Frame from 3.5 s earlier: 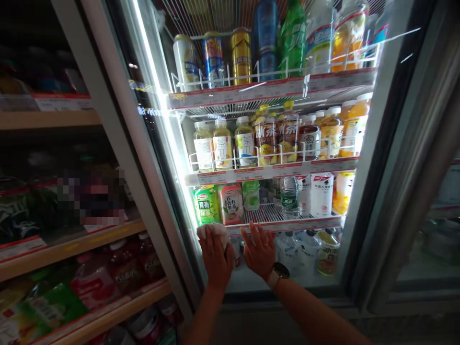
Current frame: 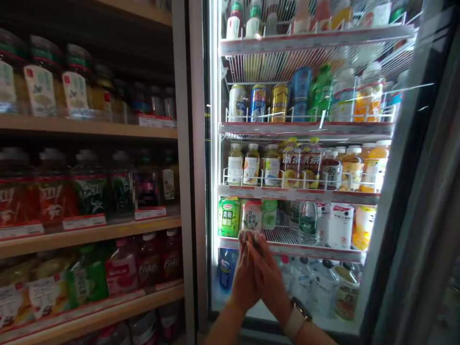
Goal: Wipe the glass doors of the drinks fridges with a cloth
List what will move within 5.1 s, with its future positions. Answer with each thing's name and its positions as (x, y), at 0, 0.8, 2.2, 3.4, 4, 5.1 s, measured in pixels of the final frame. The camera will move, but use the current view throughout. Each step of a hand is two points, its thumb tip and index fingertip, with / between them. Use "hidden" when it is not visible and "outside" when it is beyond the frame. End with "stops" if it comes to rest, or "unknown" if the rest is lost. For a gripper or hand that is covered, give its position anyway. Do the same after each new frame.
white cleaning cloth: (249, 241) (359, 235) (395, 229) (322, 246) (336, 243) (387, 240)
left hand: (262, 265)/(254, 242) (323, 247)/(339, 225) (311, 230)/(321, 213) (309, 235)/(315, 216) (308, 237)/(313, 219) (307, 250)/(311, 233)

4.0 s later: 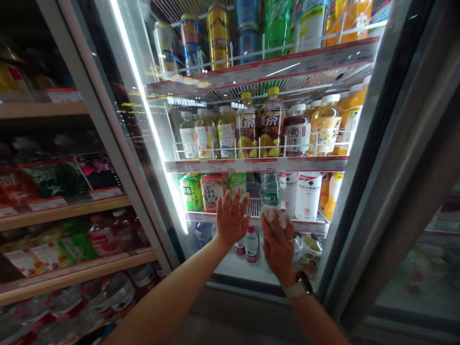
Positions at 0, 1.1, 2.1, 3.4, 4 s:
white cleaning cloth: (276, 219) (333, 217) (346, 219) (260, 233) (319, 217)
left hand: (247, 214)/(247, 196) (248, 226)/(247, 211) stops
right hand: (270, 234)/(266, 219) (309, 229)/(319, 212) (317, 229)/(336, 213) (258, 246)/(248, 233) (297, 228)/(309, 212)

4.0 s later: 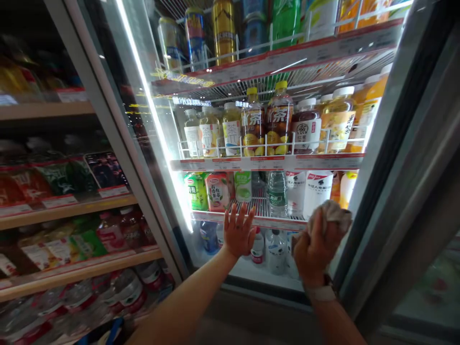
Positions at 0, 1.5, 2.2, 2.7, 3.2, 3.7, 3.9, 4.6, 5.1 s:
white cleaning cloth: (331, 218) (310, 223) (265, 227) (364, 228) (263, 233) (364, 224) (316, 219) (360, 223) (263, 233)
right hand: (306, 230)/(319, 212) (298, 238)/(294, 220) (263, 242)/(252, 228) (336, 238)/(353, 221) (265, 246)/(253, 236) (332, 233)/(357, 222) (297, 233)/(304, 217) (333, 233)/(355, 219) (260, 246)/(248, 234)

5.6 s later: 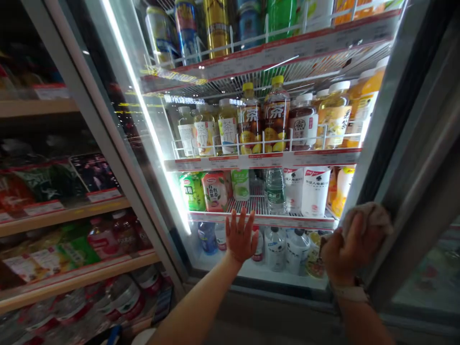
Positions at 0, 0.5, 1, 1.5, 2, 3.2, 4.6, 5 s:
white cleaning cloth: (367, 220) (266, 233) (356, 224) (264, 234) (363, 223) (318, 226) (264, 229) (359, 224)
right hand: (335, 229)/(358, 215) (267, 246)/(257, 232) (324, 231)/(348, 218) (261, 247)/(247, 235) (329, 229)/(355, 216) (298, 239)/(301, 224) (267, 242)/(254, 233) (332, 233)/(349, 222)

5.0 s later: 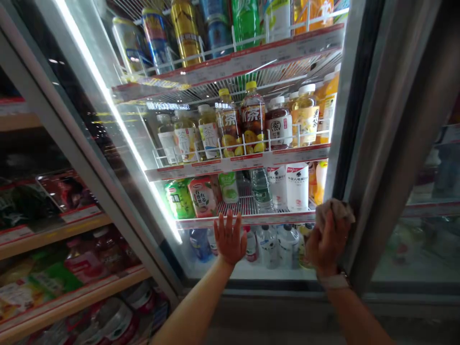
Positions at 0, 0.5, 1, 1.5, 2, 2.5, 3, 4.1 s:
white cleaning cloth: (335, 214) (252, 235) (325, 220) (254, 228) (341, 213) (251, 233) (341, 210) (330, 210)
right hand: (314, 225)/(326, 213) (254, 247)/(240, 239) (302, 230)/(318, 217) (251, 241)/(243, 228) (317, 225)/(333, 209) (250, 244)/(238, 235) (318, 223)/(332, 207) (311, 223)/(322, 208)

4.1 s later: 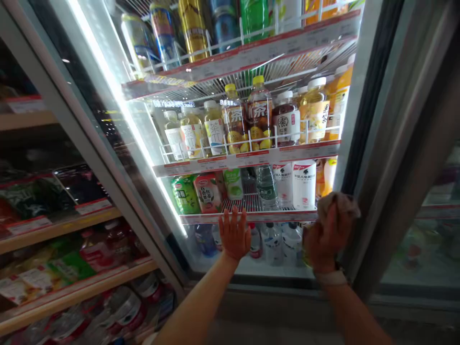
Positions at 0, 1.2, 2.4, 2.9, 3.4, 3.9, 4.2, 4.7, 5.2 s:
white cleaning cloth: (338, 208) (304, 210) (274, 215) (304, 226) (280, 217) (300, 224) (336, 212) (266, 230) (348, 214)
right hand: (316, 221)/(329, 206) (291, 225)/(295, 209) (268, 230)/(264, 217) (299, 238)/(289, 226) (272, 231)/(268, 217) (294, 237)/(285, 225) (318, 225)/(328, 209) (268, 241)/(257, 230) (325, 227)/(338, 212)

